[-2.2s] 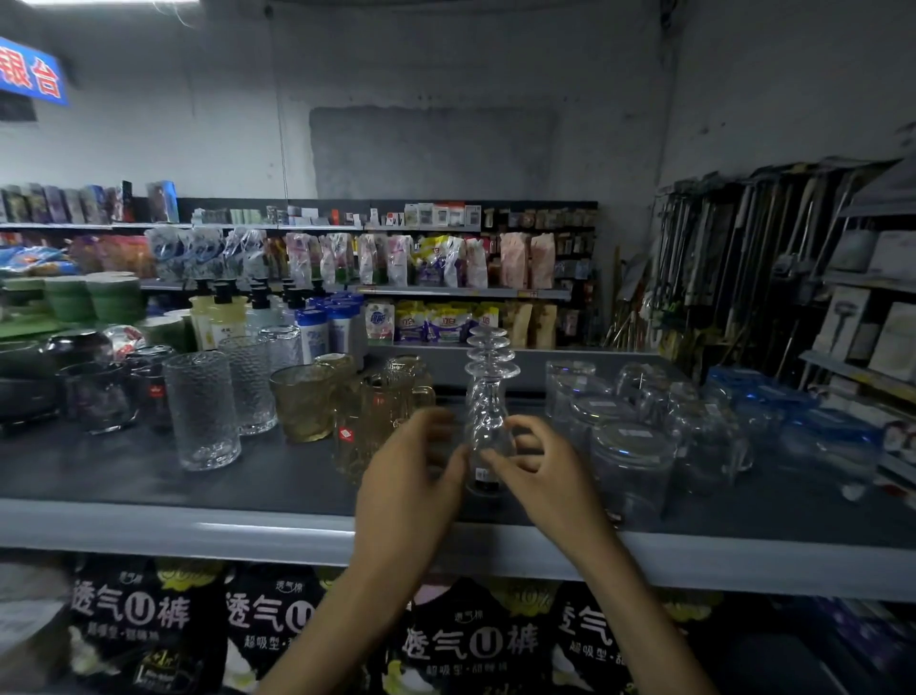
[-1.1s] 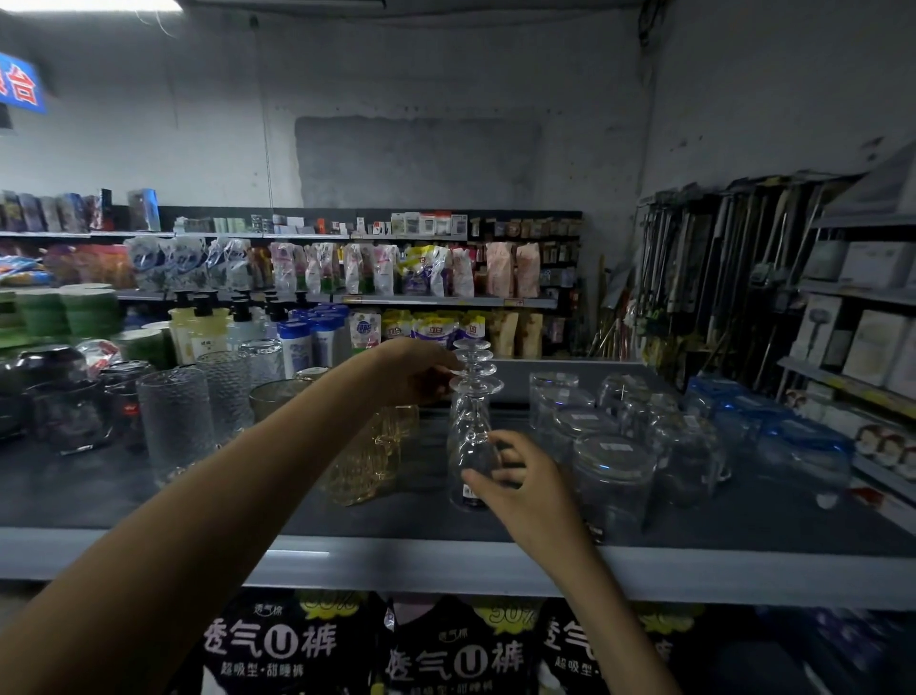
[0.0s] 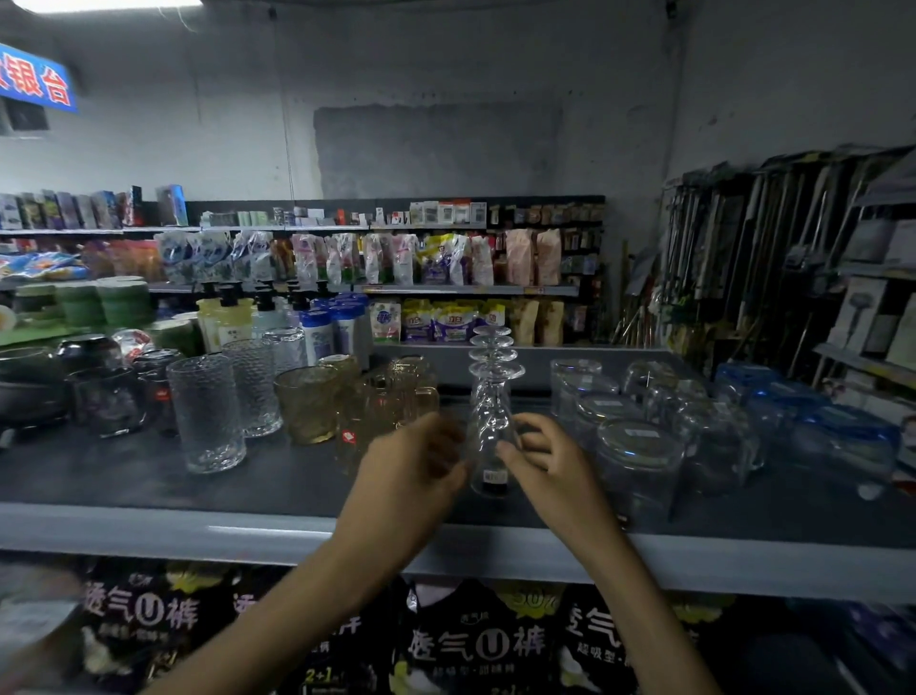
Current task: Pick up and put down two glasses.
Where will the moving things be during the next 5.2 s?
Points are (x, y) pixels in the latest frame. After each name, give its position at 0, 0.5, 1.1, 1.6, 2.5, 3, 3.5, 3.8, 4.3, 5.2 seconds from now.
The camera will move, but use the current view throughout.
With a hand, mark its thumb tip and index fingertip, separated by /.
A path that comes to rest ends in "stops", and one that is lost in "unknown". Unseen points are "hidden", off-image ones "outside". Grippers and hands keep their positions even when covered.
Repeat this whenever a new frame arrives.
amber textured glass mug: (369, 424) (369, 424) (369, 424) (369, 424) (358, 437) (320, 440) (243, 439) (251, 436) (257, 442) (257, 442)
amber textured glass mug: (405, 390) (405, 390) (405, 390) (405, 390) (405, 390) (405, 390) (405, 390) (397, 410) (366, 415) (380, 418)
left hand: (464, 466)/(466, 445) (511, 478)/(469, 423) (507, 470)/(469, 427) (499, 468)/(465, 429) (369, 458)/(354, 406) (341, 454)/(321, 433) (253, 444)/(236, 427) (254, 446)/(237, 410) (312, 462)/(296, 383) (371, 450)/(347, 396)
right hand: (497, 443)/(507, 417) (504, 448)/(508, 422) (499, 449)/(506, 421) (495, 453)/(505, 424) (399, 450)/(402, 407) (365, 434)/(361, 417) (381, 423)/(433, 374) (387, 400)/(407, 405) (363, 394)/(367, 405) (370, 423)/(400, 390)

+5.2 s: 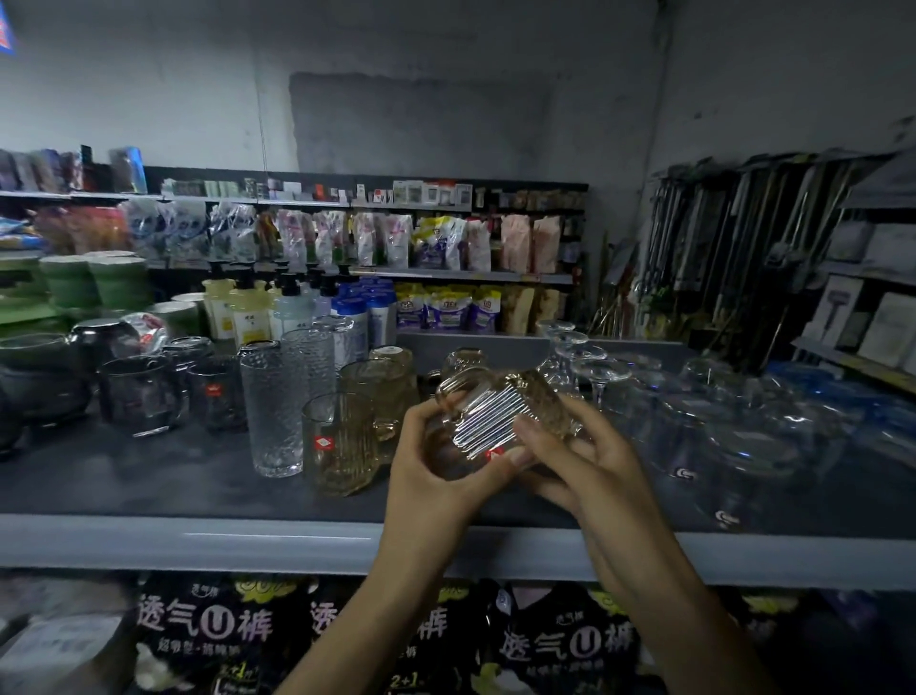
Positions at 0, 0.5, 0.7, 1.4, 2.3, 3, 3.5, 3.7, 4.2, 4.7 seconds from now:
amber textured glass mug: (494, 421) (493, 416) (483, 425) (476, 416) (469, 408) stops
left hand: (523, 460)/(474, 400) (487, 475)/(483, 434) (471, 473)/(468, 431) (487, 428)/(453, 390) (469, 409)/(441, 384) (468, 415)/(441, 383) (468, 417)/(442, 387) (471, 412)/(447, 376) (477, 404)/(454, 361) (470, 401)/(441, 372)
right hand: (521, 432)/(530, 394) (469, 427)/(514, 380) (458, 427)/(499, 384) (493, 405)/(502, 383) (480, 396)/(494, 382) (482, 409)/(491, 371) (485, 407)/(492, 370) (487, 400)/(499, 369) (495, 400)/(497, 370) (485, 401)/(496, 372)

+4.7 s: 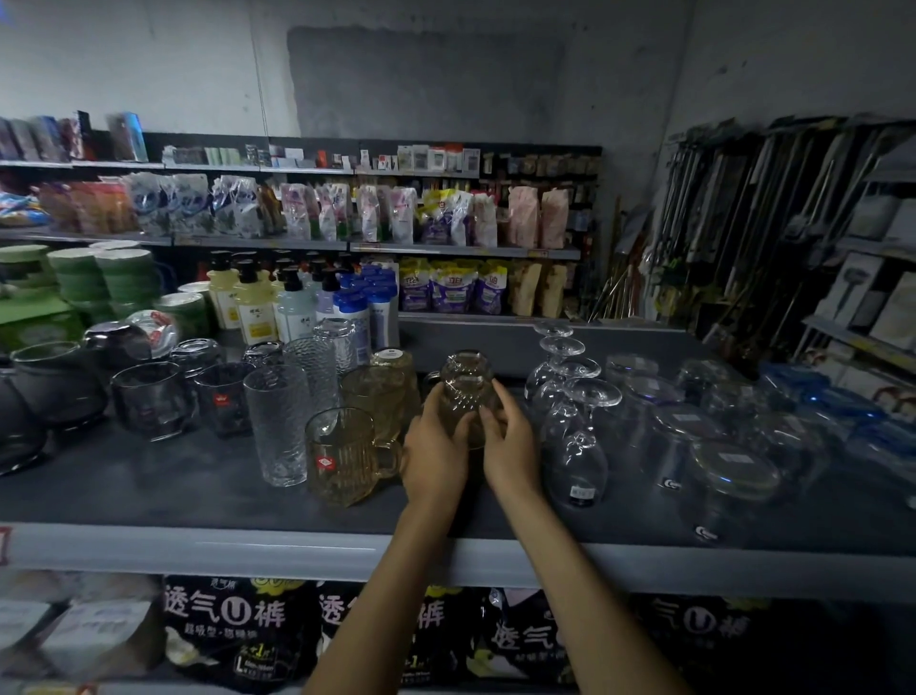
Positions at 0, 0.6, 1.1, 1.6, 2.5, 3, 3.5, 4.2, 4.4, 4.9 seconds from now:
amber textured glass mug: (342, 456) (342, 456) (342, 456) (349, 461) (488, 463) (508, 476) (502, 472) (500, 473) (500, 470) (479, 459)
left hand: (466, 411)/(439, 381) (466, 408)/(436, 392) (439, 460)/(438, 424) (345, 472)/(333, 450) (441, 489)/(435, 452) (451, 430)/(440, 389) (477, 417)/(470, 369) (475, 412)/(470, 369) (456, 417)/(447, 395) (433, 471)/(425, 466)
right hand: (482, 408)/(493, 379) (483, 407)/(496, 381) (475, 397)/(476, 369) (382, 469)/(380, 472) (478, 509)/(531, 414) (475, 505)/(524, 433) (474, 497)/(526, 427) (470, 498)/(520, 428) (469, 495)/(518, 426) (459, 483)/(498, 427)

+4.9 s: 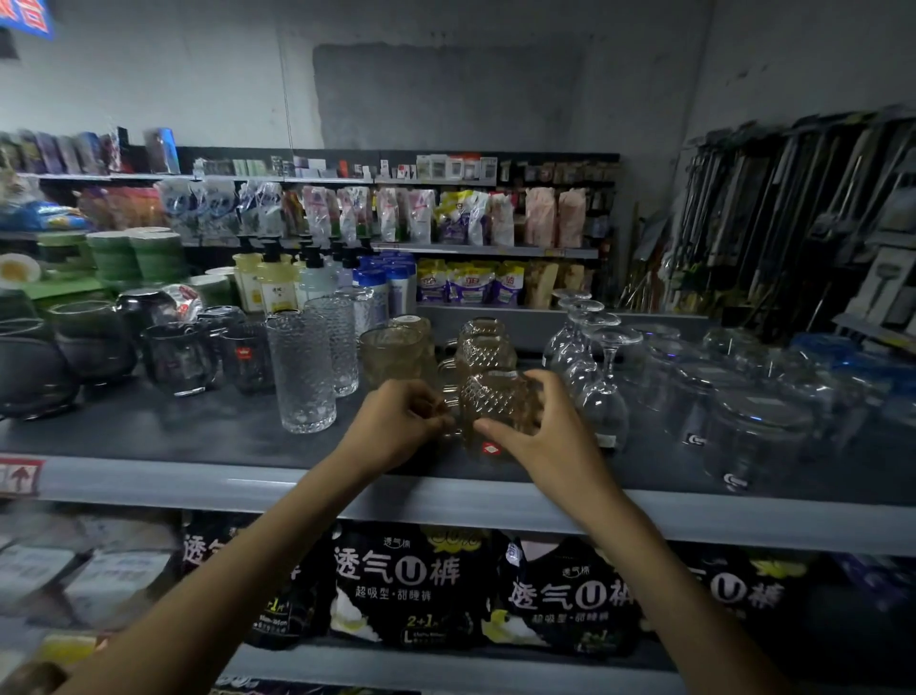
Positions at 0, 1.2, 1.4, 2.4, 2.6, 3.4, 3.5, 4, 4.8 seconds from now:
left hand: (450, 422)/(442, 417) (484, 399)/(467, 360) (491, 400)/(465, 363) (492, 401)/(471, 351) (490, 402)/(470, 351) (479, 407)/(457, 366) (479, 408)/(456, 367) (468, 410)/(438, 376) (431, 398)/(434, 396)
right hand: (477, 423)/(516, 373) (496, 385)/(510, 354) (496, 391)/(509, 360) (496, 387)/(508, 353) (498, 385)/(509, 353) (458, 355)/(481, 342) (457, 355)/(483, 342) (478, 367)/(492, 348) (470, 387)/(499, 354)

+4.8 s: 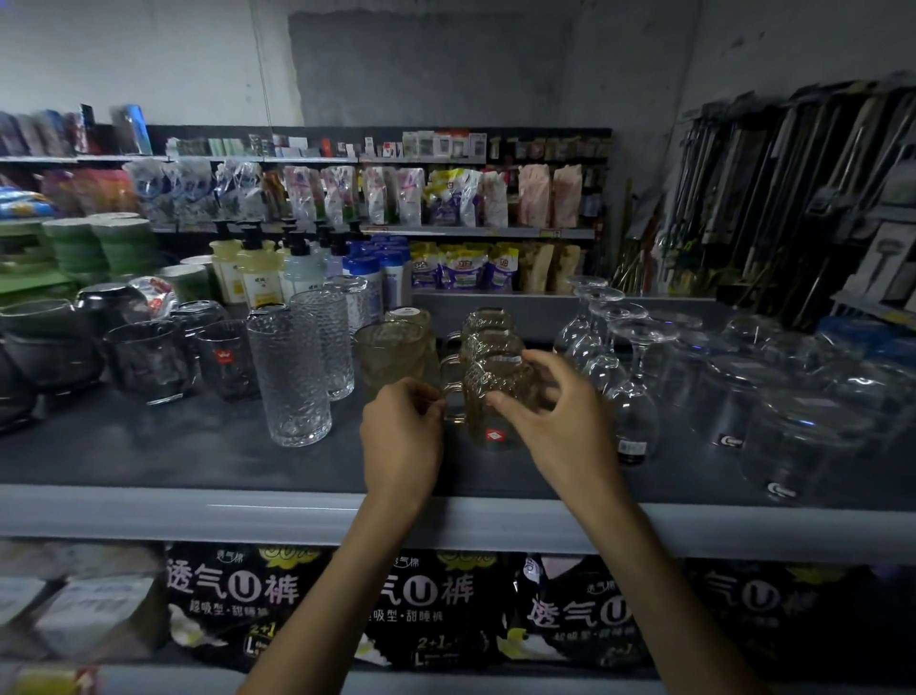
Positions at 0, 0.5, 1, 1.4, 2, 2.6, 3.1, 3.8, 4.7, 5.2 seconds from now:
amber glass tumbler: (392, 357) (394, 357) (385, 349) (399, 329) (425, 313) (416, 315) (404, 336) (394, 369) stops
amber glass tumbler: (408, 324) (408, 324) (408, 324) hidden hidden hidden hidden hidden (403, 327) (388, 313)
left hand: (437, 402)/(440, 399) (408, 398)/(387, 348) (396, 390)/(389, 345) (404, 380)/(394, 339) (403, 346)/(403, 343) (422, 368)/(370, 294) (407, 380)/(362, 329) (386, 394)/(361, 361) (412, 389)/(365, 361) (413, 389)/(348, 335)
right hand: (484, 393)/(513, 353) (434, 344)/(423, 308) (412, 359)/(401, 349) (424, 335)/(414, 332) (441, 322)/(456, 243) (412, 327)/(415, 255) (402, 344)/(382, 288) (392, 375)/(382, 324) (399, 322)/(403, 304) (384, 315)/(398, 309)

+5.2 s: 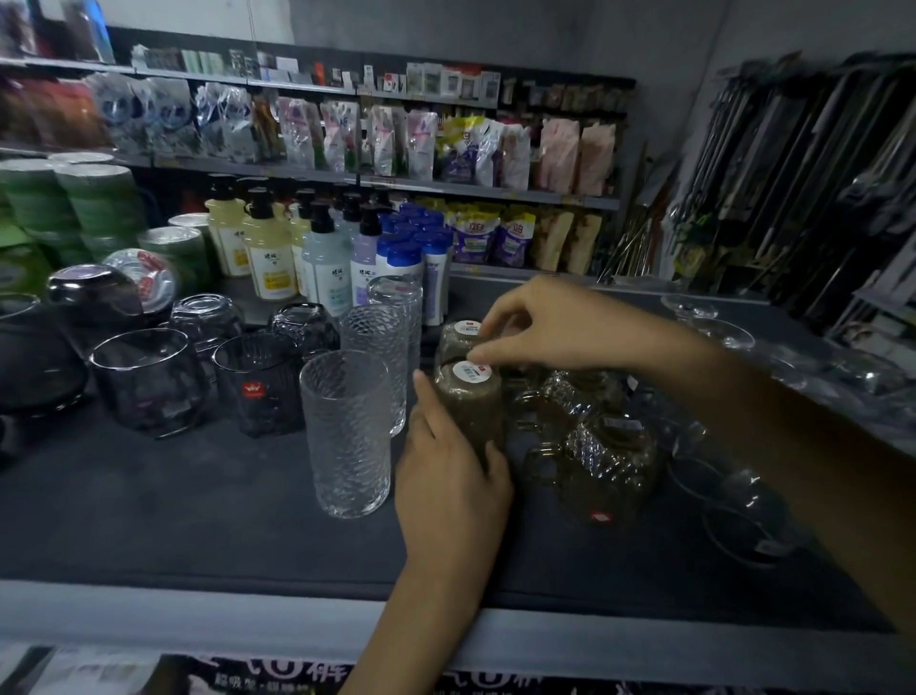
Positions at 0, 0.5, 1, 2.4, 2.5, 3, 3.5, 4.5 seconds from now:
amber glass tumbler: (469, 406) (467, 402) (468, 401) (470, 401) (470, 402) (471, 398) (470, 399) (488, 423)
left hand: (491, 442)/(413, 370) (493, 449)/(427, 394) (495, 441)/(425, 399) (505, 430)/(436, 381) (505, 431)/(433, 381) (501, 434)/(433, 392) (499, 436)/(433, 385) (625, 502)/(595, 411)
right hand: (468, 356)/(479, 343) (468, 411)/(473, 362) (476, 417)/(476, 355) (468, 353)/(458, 319) (469, 349)/(462, 310) (467, 410)/(481, 355) (466, 408)/(480, 352) (620, 476)/(643, 418)

